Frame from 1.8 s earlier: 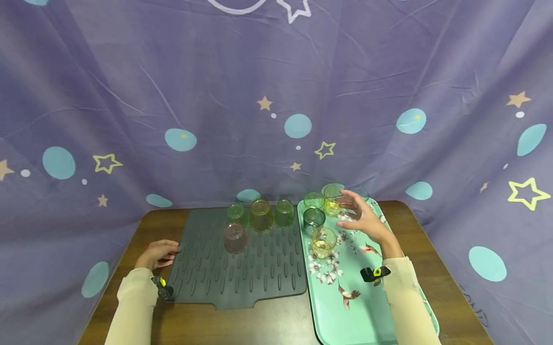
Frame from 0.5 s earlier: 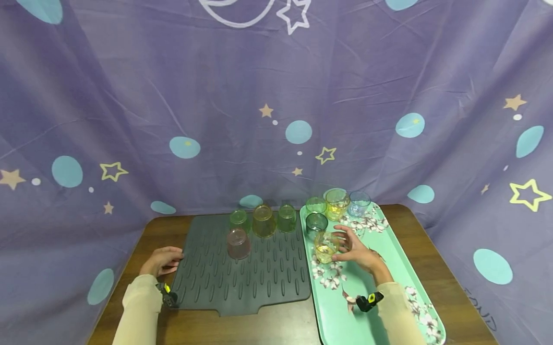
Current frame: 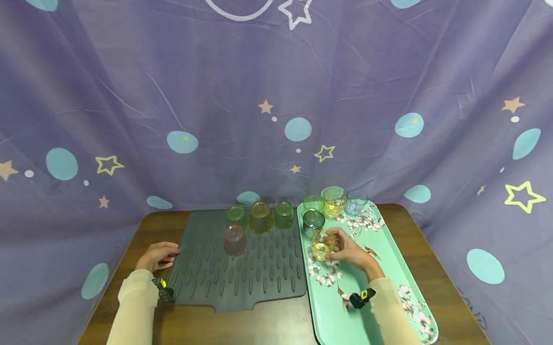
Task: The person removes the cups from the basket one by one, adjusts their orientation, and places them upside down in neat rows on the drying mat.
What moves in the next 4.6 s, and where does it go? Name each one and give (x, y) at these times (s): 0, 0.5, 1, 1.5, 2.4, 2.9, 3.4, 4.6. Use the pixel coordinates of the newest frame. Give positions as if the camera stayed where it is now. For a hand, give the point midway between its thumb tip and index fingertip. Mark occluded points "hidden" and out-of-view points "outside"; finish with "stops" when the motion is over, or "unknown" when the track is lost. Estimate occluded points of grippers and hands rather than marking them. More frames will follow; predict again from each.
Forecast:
small yellow glass cup: (322, 245) (322, 245) (324, 247) (330, 239) (300, 199) (274, 214) (261, 227) (259, 238)
right hand: (321, 244) (318, 245) (320, 246) (326, 231) (296, 198) (266, 216) (253, 231) (249, 241)

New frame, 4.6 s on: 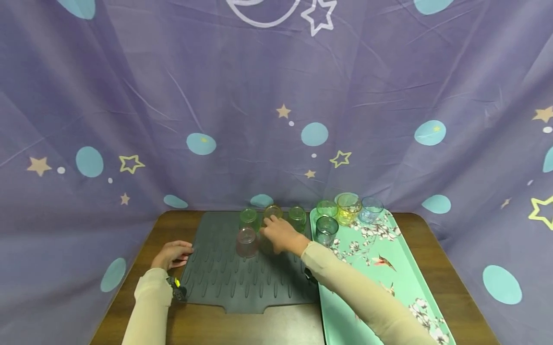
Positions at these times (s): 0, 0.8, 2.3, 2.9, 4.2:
right hand: (261, 243) (262, 244) (287, 204) (366, 173) (370, 207)

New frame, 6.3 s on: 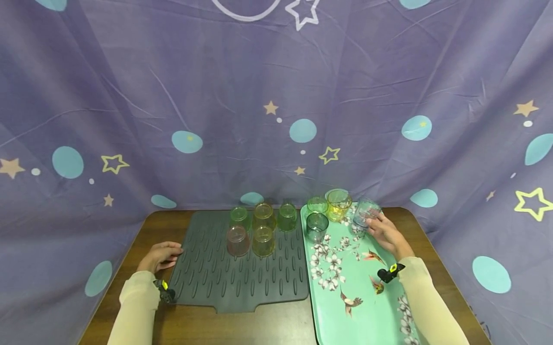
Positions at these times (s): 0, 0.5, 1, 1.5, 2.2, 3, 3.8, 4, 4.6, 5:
blue glass cup: (365, 216) (361, 204) (338, 194) (308, 217) (290, 229) (289, 237) stops
right hand: (362, 214) (358, 201) (339, 194) (302, 214) (284, 228) (283, 233) (279, 238) stops

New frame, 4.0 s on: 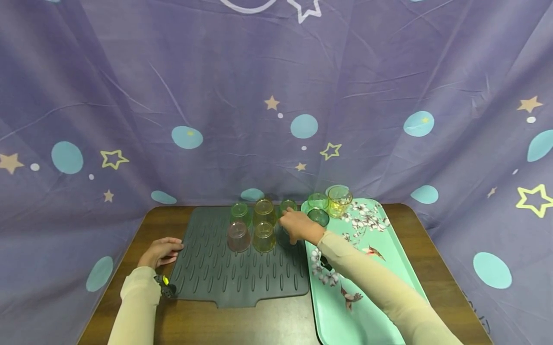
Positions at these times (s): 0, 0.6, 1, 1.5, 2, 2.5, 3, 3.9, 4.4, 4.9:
right hand: (280, 235) (280, 235) (278, 234) (280, 213) (329, 174) (347, 183) (343, 195) (335, 203) (334, 204) (338, 206)

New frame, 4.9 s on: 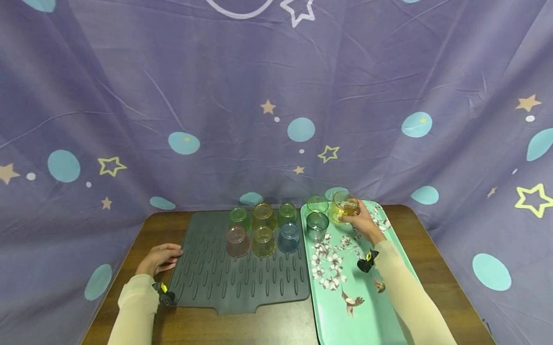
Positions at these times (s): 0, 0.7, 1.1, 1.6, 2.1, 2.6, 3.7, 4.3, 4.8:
large yellow glass cup: (343, 208) (349, 194) (329, 186) (283, 202) (250, 236) (238, 257) (237, 265) stops
right hand: (338, 208) (345, 193) (327, 186) (278, 202) (245, 236) (231, 259) (227, 268) stops

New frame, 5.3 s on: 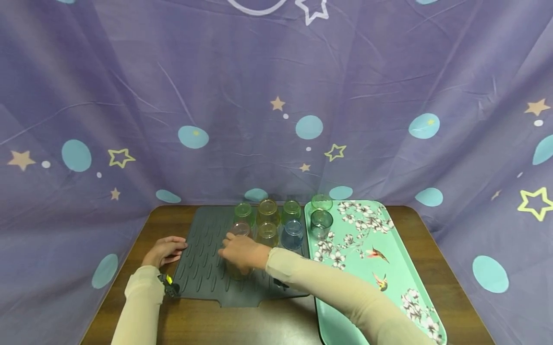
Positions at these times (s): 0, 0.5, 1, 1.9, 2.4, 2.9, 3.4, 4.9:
right hand: (227, 264) (226, 264) (224, 253) (318, 198) (323, 213) (317, 222) (316, 223) (318, 227)

